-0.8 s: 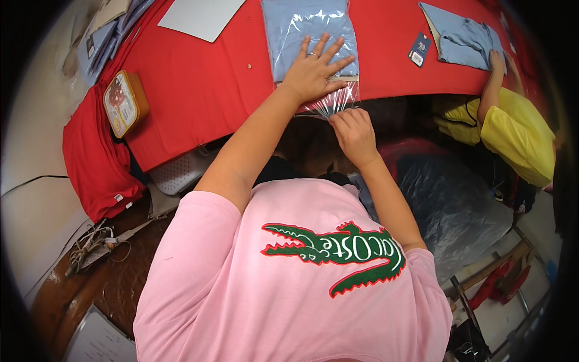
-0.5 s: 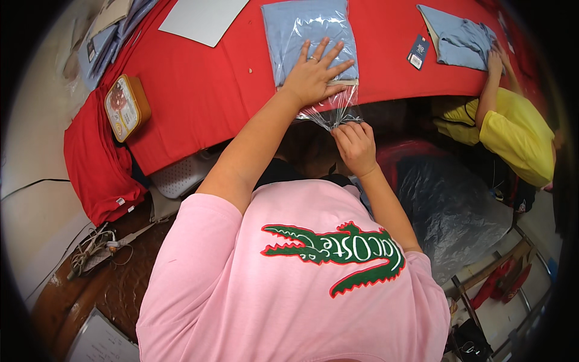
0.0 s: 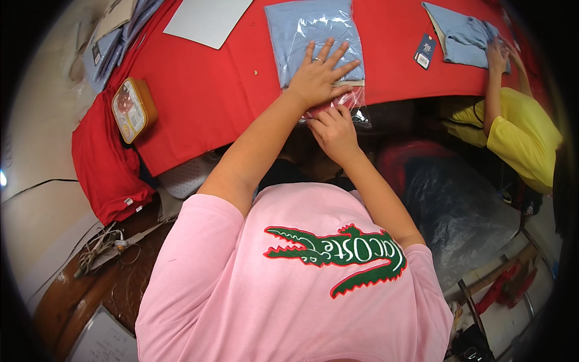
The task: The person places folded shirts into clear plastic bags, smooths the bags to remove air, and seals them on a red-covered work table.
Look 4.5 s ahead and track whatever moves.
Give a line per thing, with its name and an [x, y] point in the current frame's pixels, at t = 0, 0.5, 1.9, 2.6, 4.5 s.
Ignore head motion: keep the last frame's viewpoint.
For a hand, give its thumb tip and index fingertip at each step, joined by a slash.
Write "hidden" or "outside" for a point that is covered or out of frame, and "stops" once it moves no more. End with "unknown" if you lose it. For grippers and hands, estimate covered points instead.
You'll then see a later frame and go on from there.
right hand: [312, 129]/[309, 117] [323, 144]/[320, 135] [324, 165]/[315, 153] [355, 138]/[357, 131] [353, 56]/[352, 67]

